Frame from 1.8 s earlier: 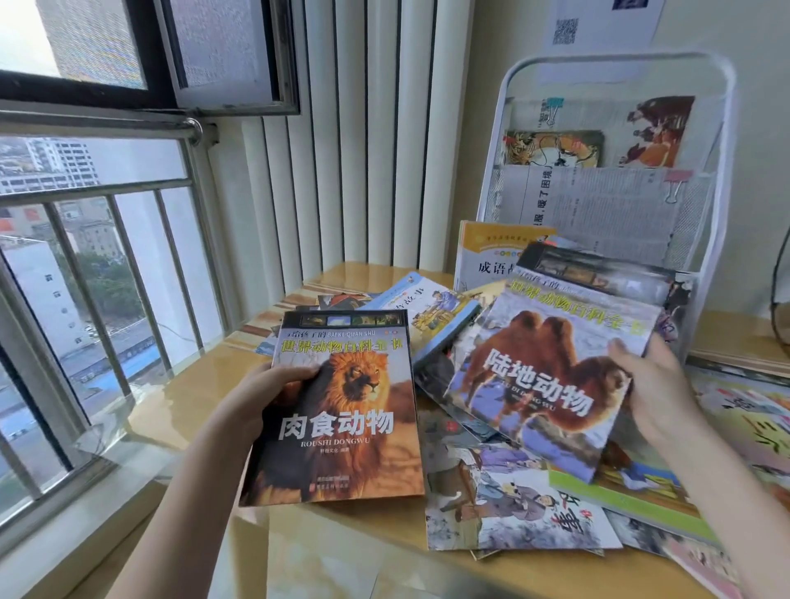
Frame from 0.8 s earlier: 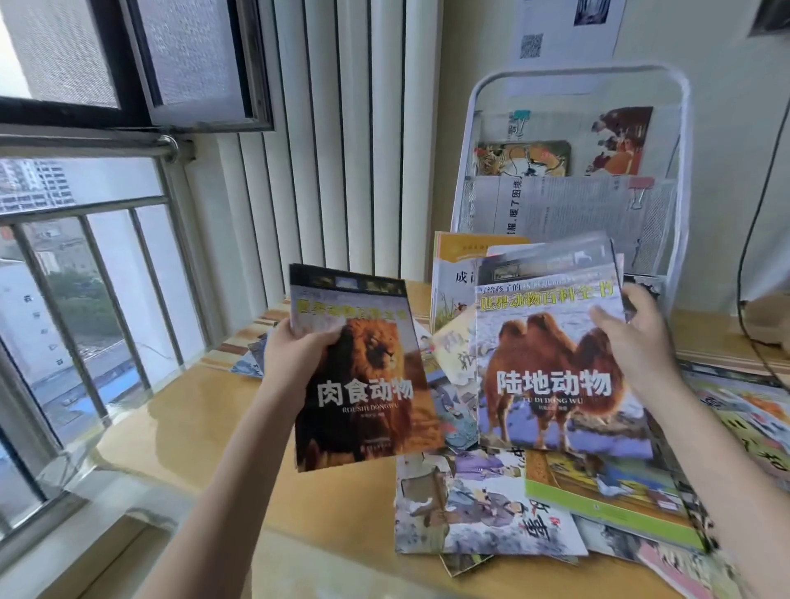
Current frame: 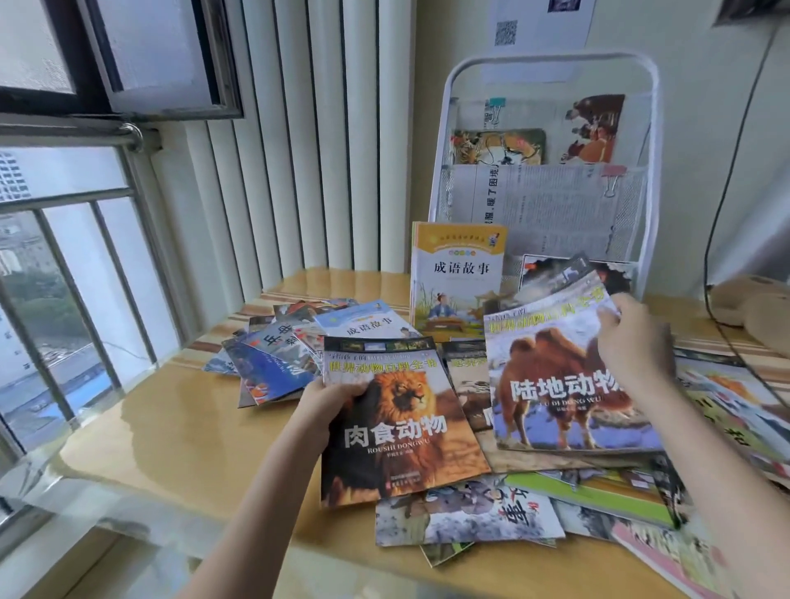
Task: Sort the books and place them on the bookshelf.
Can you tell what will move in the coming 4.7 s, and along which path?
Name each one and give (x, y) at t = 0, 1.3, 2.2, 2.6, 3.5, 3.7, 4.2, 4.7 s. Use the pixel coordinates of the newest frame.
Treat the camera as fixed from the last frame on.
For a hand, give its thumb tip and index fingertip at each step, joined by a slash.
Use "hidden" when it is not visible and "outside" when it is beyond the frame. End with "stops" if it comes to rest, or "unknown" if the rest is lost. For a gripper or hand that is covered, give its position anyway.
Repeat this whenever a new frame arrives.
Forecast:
lion cover animal book: (395, 422) (362, 497) hidden hidden hidden hidden hidden hidden
camel cover animal book: (565, 373) (404, 423) (439, 469) hidden hidden hidden hidden hidden
brown reptile book: hidden (546, 326) (388, 384) (369, 343) (233, 469) (221, 461) (239, 438) (239, 438)
left hand: (371, 386)/(360, 388) (361, 392)/(359, 399) (363, 371)/(349, 351) (346, 338)/(321, 311) (138, 421)/(123, 429) (128, 417)/(111, 425) (160, 417)/(137, 407) (346, 335)/(338, 329)
right hand: (610, 309)/(605, 316) (589, 265)/(603, 262) (420, 340)/(468, 301) (400, 336)/(438, 321) (245, 416)/(282, 409) (247, 408)/(265, 381) (314, 363)/(332, 320) (351, 382)/(356, 351)

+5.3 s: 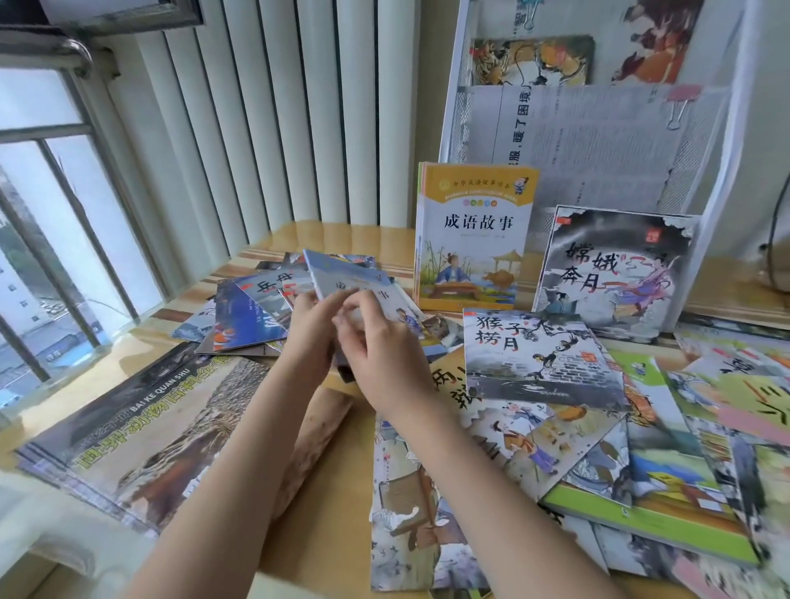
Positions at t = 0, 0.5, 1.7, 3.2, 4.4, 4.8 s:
blue idiom story book: (364, 303) (360, 273) (480, 237) (479, 237) (481, 238) (483, 250)
gray monkey and moon storybook: (541, 358) (541, 358) (541, 358) (541, 358) (541, 358) (508, 394)
left hand: (351, 296)/(349, 300) (317, 282)/(312, 278) (449, 257)/(416, 236) (434, 260)/(422, 245) (461, 276)/(449, 244) (443, 384)/(409, 379)
right hand: (334, 314)/(342, 307) (493, 303)/(499, 312) (528, 310)/(527, 292) (521, 313)/(510, 300) (507, 310)/(497, 287) (484, 386)/(480, 353)

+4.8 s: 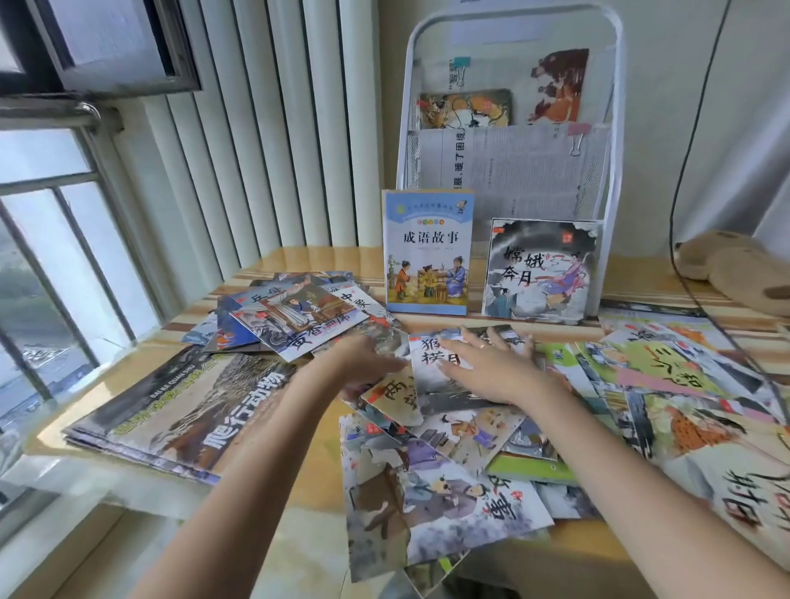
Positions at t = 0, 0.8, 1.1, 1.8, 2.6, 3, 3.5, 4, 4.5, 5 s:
gray monkey and moon storybook: (459, 368) (461, 388) (440, 373) (412, 388) (417, 377) (405, 371) (430, 381) (454, 360) (493, 318) (529, 362)
orange and white storybook: hidden hidden hidden hidden (502, 340) (462, 332) (491, 367) hidden hidden hidden
tan archer storybook: (722, 463) (722, 463) (722, 463) (722, 463) (722, 463) (722, 463) (722, 463) (722, 463) (722, 463) (765, 487)
left hand: (404, 360)/(378, 361) (408, 340)/(413, 345) (403, 344)/(391, 334) (384, 360)/(373, 355) (385, 340)/(352, 332) (378, 337)/(346, 325) (392, 355)/(352, 319) (415, 328)/(364, 307) (473, 327)/(460, 329) (508, 360)/(489, 359)
right hand: (436, 359)/(435, 338) (434, 373)/(417, 336) (486, 328)/(482, 306) (488, 368)/(503, 340) (533, 326)/(530, 318) (495, 342)/(469, 334) (478, 320)/(478, 318) (480, 330)/(483, 316) (646, 327)/(634, 342) (645, 377)/(660, 398)

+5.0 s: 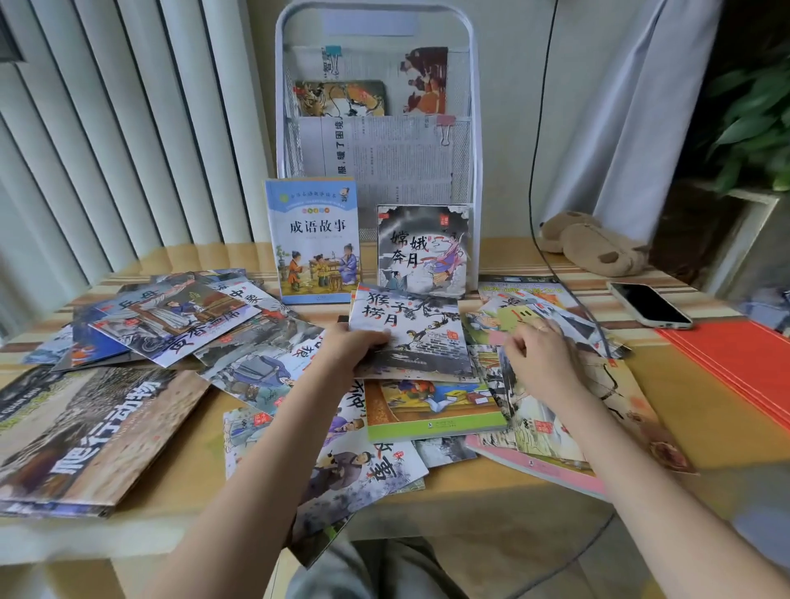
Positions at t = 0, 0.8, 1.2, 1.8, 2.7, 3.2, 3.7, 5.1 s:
tan archer storybook: (592, 408) (574, 307) (418, 371) (394, 275) (339, 317) (332, 311) (335, 312) (334, 305)
storybook with curtained bed cover: (176, 319) (176, 319) (176, 319) (176, 319) (211, 309) (239, 308) (239, 296) (211, 291)
left hand: (394, 334)/(379, 336) (384, 335)/(361, 297) (328, 294)/(367, 311) (359, 284)/(321, 224) (198, 332)/(159, 340) (226, 320)/(207, 321) (224, 310)/(223, 303) (196, 289)/(206, 293)
right hand: (507, 334)/(519, 350) (483, 254)/(488, 287) (348, 295)/(348, 329) (422, 257)/(428, 260) (372, 298)/(388, 292) (373, 294)/(382, 289) (375, 294)/(391, 288) (376, 295)/(384, 290)

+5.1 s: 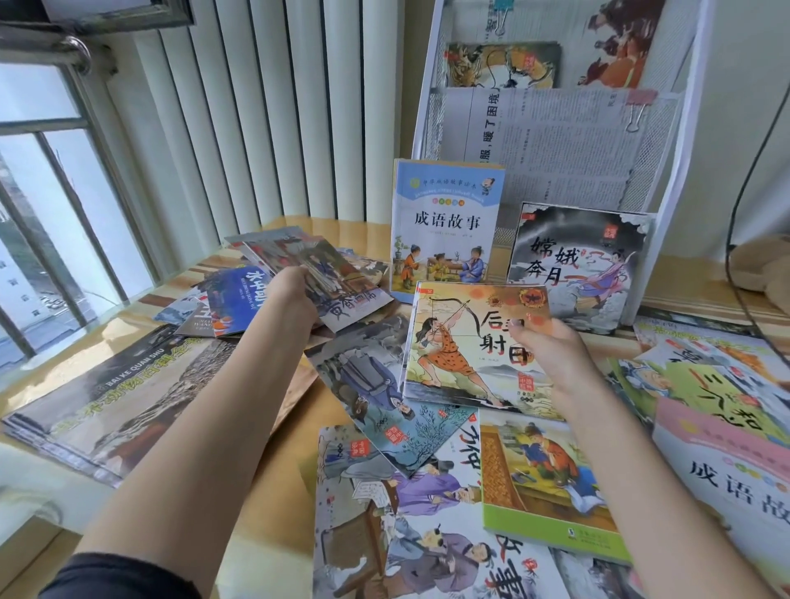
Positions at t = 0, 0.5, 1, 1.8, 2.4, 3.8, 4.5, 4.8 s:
storybook with curtained bed cover: (323, 277) (318, 275) (314, 258) (336, 263) (319, 223) (483, 319) (548, 260) (611, 263)
left hand: (309, 273)/(318, 279) (296, 291)/(284, 292) (291, 257)/(291, 252) (311, 268)/(315, 266) (290, 225)/(287, 237) (460, 290)/(424, 249) (500, 260)/(475, 248) (573, 265)/(541, 256)
right hand: (507, 318)/(518, 312) (506, 318)/(514, 312) (505, 320)/(511, 312) (506, 319)/(510, 311) (508, 318)/(513, 311) (485, 336)/(496, 327) (546, 269)/(563, 269) (611, 274)/(662, 268)

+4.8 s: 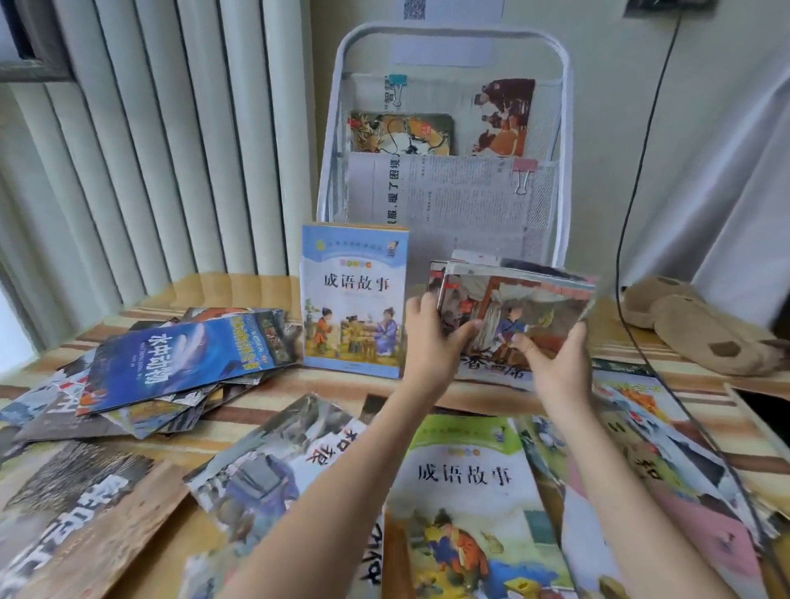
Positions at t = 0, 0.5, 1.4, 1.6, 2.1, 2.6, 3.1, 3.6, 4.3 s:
storybook with curtained bed cover: (509, 324) (484, 324) (479, 322) (481, 320) (479, 322) (477, 330) stops
pink idiom story book: (673, 537) (673, 537) (673, 537) (673, 537) (673, 537) (673, 537) outside (714, 574) (636, 347)
left hand: (479, 323)/(450, 315) (433, 372)/(421, 339) (444, 381)/(419, 327) (438, 375)/(416, 321) (424, 356)/(420, 285) (514, 373)/(528, 369) (618, 529)/(601, 450) (654, 499)/(657, 527) (563, 310)/(569, 320)
right hand: (514, 331)/(560, 320) (518, 377)/(543, 333) (514, 375)/(525, 372) (514, 374)/(523, 372) (514, 373)/(516, 376) (558, 344)/(564, 365) (618, 447)/(620, 468) (670, 358)/(660, 386) (684, 316)/(699, 308)

